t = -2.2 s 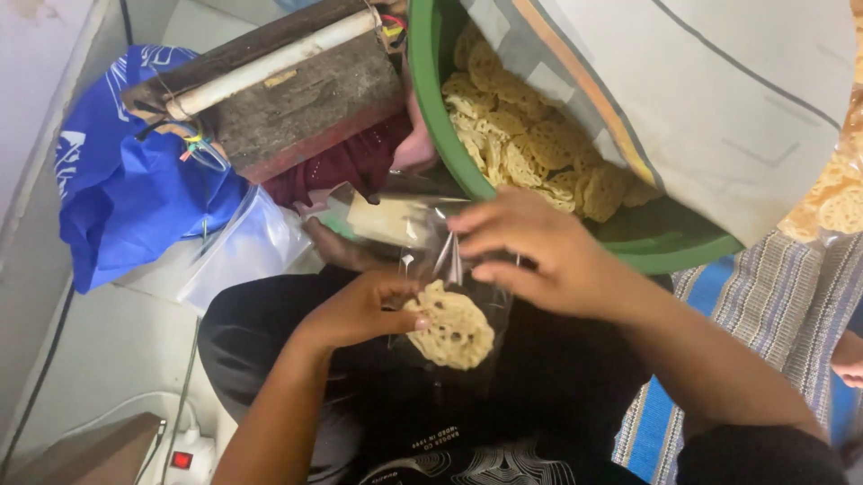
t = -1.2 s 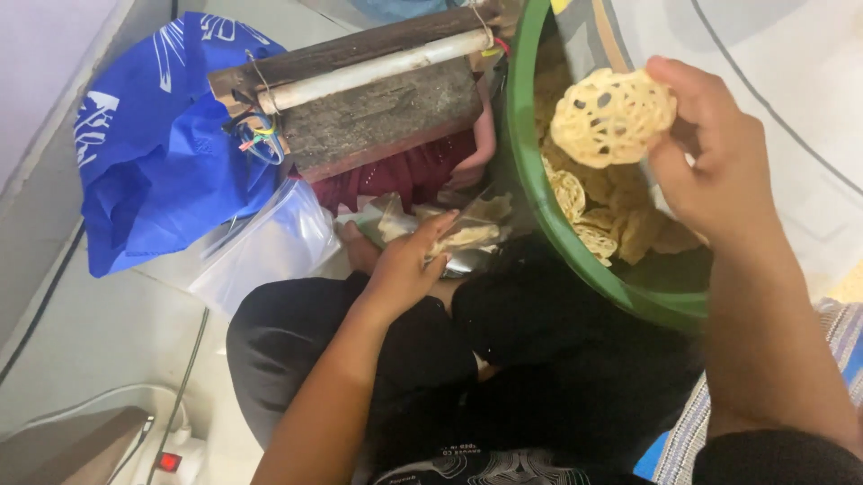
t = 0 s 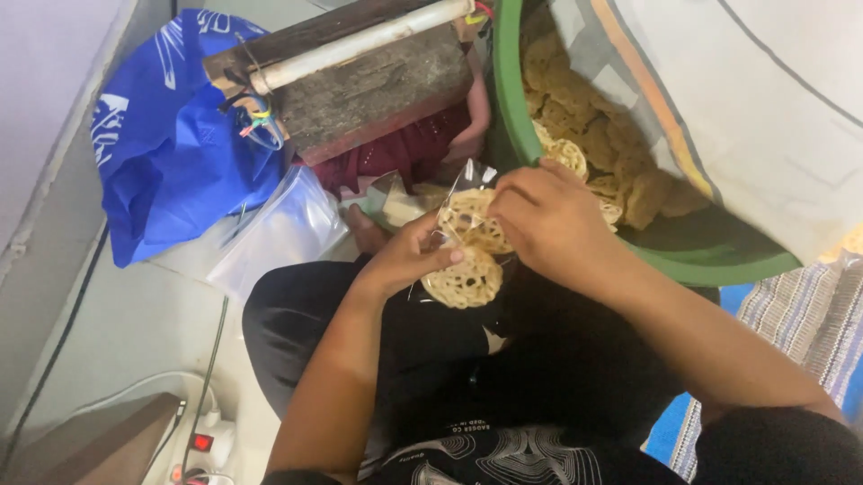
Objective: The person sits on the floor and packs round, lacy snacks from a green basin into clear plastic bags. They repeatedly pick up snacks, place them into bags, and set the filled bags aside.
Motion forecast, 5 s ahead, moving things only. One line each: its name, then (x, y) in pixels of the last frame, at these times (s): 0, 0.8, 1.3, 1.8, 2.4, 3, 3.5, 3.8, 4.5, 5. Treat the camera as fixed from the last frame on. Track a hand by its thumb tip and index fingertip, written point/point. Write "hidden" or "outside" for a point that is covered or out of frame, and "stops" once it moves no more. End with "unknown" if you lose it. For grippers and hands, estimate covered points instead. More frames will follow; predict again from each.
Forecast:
clear plastic bag with snacks: (467, 249) (449, 233) (467, 222) (468, 227) (519, 329) (518, 413) (527, 420) (521, 405) (518, 346) (521, 338)
round lacy snack: (475, 221) (449, 229) (469, 209) (475, 219) (517, 320) hidden hidden hidden hidden hidden
round lacy snack: hidden hidden hidden (569, 84) (528, 308) (531, 383) (554, 401) (537, 388) (523, 327) (521, 328)
left hand: (465, 256)/(468, 207) (428, 231)/(435, 216) (453, 235)/(454, 184) (460, 247)/(459, 188) (495, 346)/(498, 277) (498, 376)/(499, 305) (520, 433)/(530, 329) (533, 422)/(536, 332) (516, 347)/(512, 261) (516, 327)/(511, 267)
right hand: (496, 213)/(498, 213) (547, 157)/(547, 140) (531, 130)/(531, 104) (572, 72)/(567, 54) (548, 298)/(563, 301) (571, 374)/(570, 373) (570, 390)/(561, 355) (557, 348)/(549, 341) (563, 329)/(566, 291) (579, 298)/(590, 253)

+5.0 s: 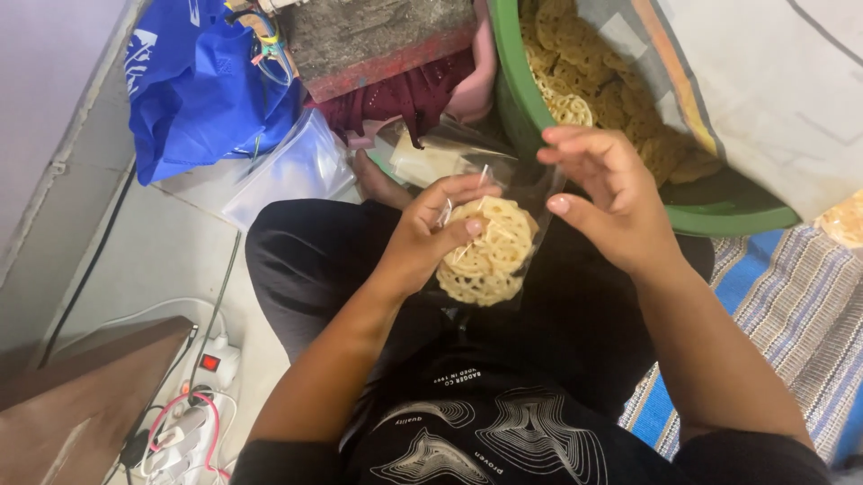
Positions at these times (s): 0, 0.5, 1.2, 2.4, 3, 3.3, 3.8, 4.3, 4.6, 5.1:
clear plastic bag with snacks: (489, 242) (487, 240) (462, 214) (468, 199) (467, 197) (466, 192) (465, 183) (465, 197) stops
round lacy snack: (491, 233) (489, 236) (460, 211) (467, 197) (466, 198) (465, 192) (464, 183) (465, 196) stops
left hand: (484, 227)/(487, 177) (467, 231)/(466, 160) (450, 208)/(455, 180) (457, 205)/(467, 168) (451, 206)/(461, 169) (452, 201)/(460, 161) (456, 192)/(466, 157) (451, 199)/(459, 161) (454, 204)/(459, 167) (457, 197)/(462, 162)
right hand: (546, 202)/(560, 158) (557, 198)/(556, 187) (568, 126)/(566, 97) (570, 103)/(561, 104) (531, 106)/(543, 77) (531, 108)/(534, 82) (556, 38)/(553, 38) (543, 113)/(542, 90) (544, 104)/(543, 93) (547, 110)/(558, 91)

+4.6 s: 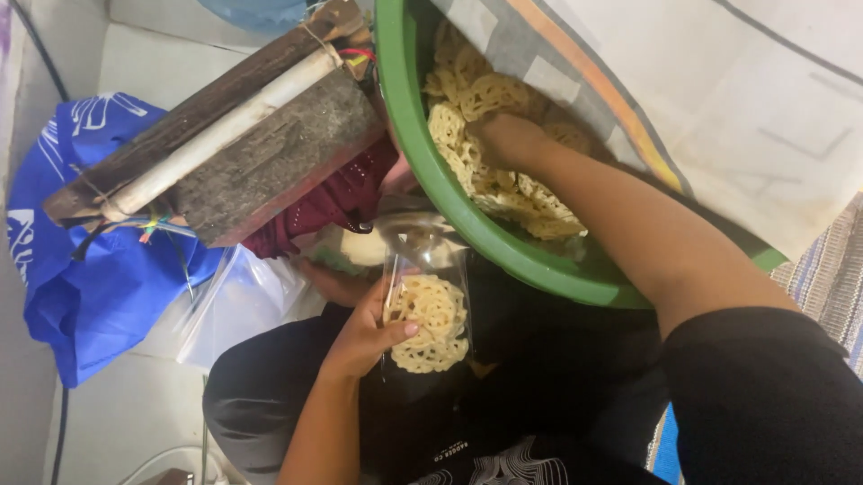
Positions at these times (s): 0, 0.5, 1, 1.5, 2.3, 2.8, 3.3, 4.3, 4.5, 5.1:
clear plastic bag with snacks: (426, 310) (426, 311) (424, 344) (443, 433) outside outside outside outside outside (363, 391)
round lacy snack: (426, 309) (425, 310) (421, 341) hidden hidden hidden hidden hidden hidden hidden
small broken snack piece: hidden hidden (444, 262) (484, 381) (463, 484) outside hidden hidden hidden hidden
left hand: (416, 330)/(413, 273) (417, 327)/(413, 272) (427, 362)/(409, 295) (436, 455)/(409, 395) outside/(428, 426) outside/(463, 444) outside/(424, 432) outside outside (283, 400)/(287, 409)
right hand: (488, 160)/(483, 145) (492, 175)/(499, 147) (466, 282)/(485, 237) (506, 401)/(509, 395) (467, 475)/(449, 470) outside (494, 441)/(471, 379) (506, 436)/(520, 436) (503, 462)/(508, 463) (412, 340)/(418, 344)

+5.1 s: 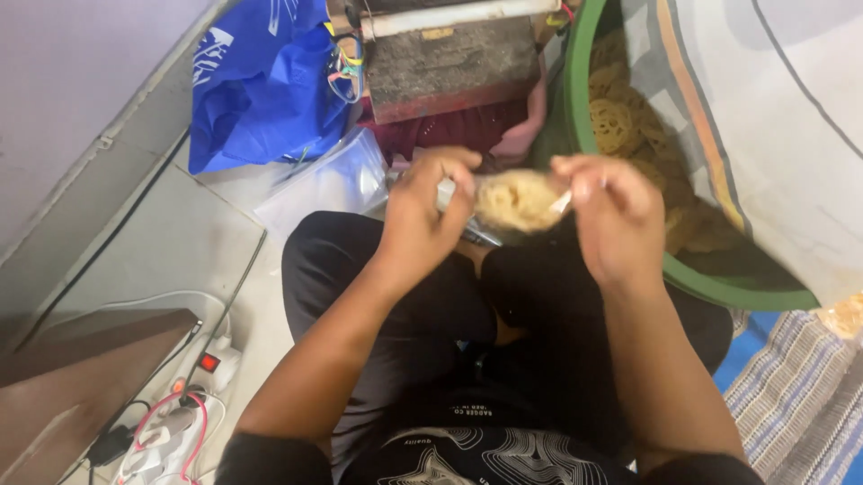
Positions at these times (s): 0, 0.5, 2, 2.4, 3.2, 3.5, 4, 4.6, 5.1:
clear plastic bag with snacks: (518, 199) (459, 97) (484, 264) (482, 311) hidden hidden hidden hidden hidden
empty clear plastic bag: hidden hidden hidden hidden (504, 209) (506, 207) (527, 290) (532, 275) (556, 257)
handful of round lacy snacks: hidden hidden hidden hidden hidden hidden hidden (612, 149) (602, 185)
left hand: (462, 178)/(461, 186) (410, 43)/(413, 43) (457, 231)/(454, 196) (481, 286)/(478, 256) (480, 217)/(478, 186) (507, 213)/(510, 193) (522, 258)/(547, 228) (526, 226)/(526, 234) (521, 195)/(516, 192)
right hand: (571, 177)/(572, 183) (504, 27)/(508, 33) (495, 316)/(518, 258) (492, 347)/(495, 322) (759, 264)/(752, 238) (631, 153)/(626, 128) (622, 136)/(620, 116) (622, 145)/(628, 131) (607, 171)/(601, 163)

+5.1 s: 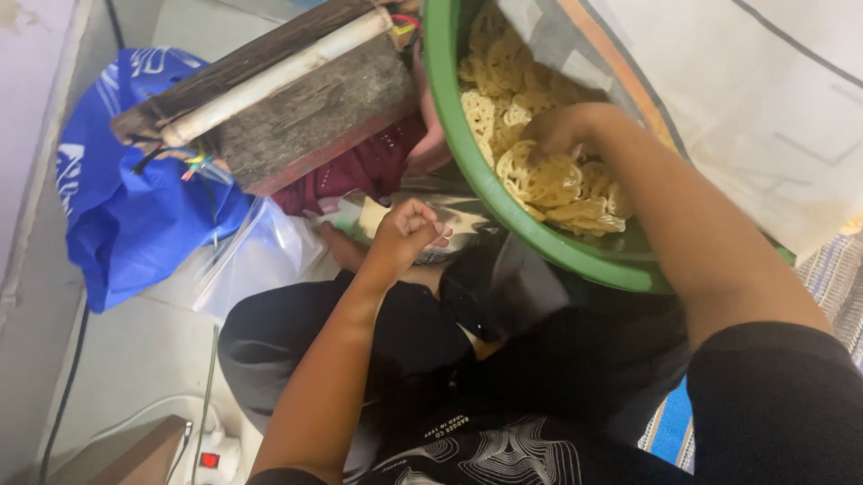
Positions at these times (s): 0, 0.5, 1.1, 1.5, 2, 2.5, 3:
empty clear plastic bag: (502, 276) (445, 302) (428, 331) (389, 418) (430, 443) (455, 415) (447, 397)
handful of round lacy snacks: (537, 172) (467, 382) (513, 375) (534, 390) (537, 400) (501, 455) (519, 443)
left hand: (441, 226)/(437, 222) (407, 313)/(417, 303) (370, 390)/(368, 362) (345, 408)/(354, 389) (411, 422)/(421, 439) (439, 426)/(458, 398) (428, 419)/(447, 396)
right hand: (535, 159)/(530, 145) (485, 386)/(468, 355) (550, 385)/(509, 317) (575, 421)/(550, 323) (575, 438)/(567, 372) outside/(513, 467) (543, 469)/(524, 443)

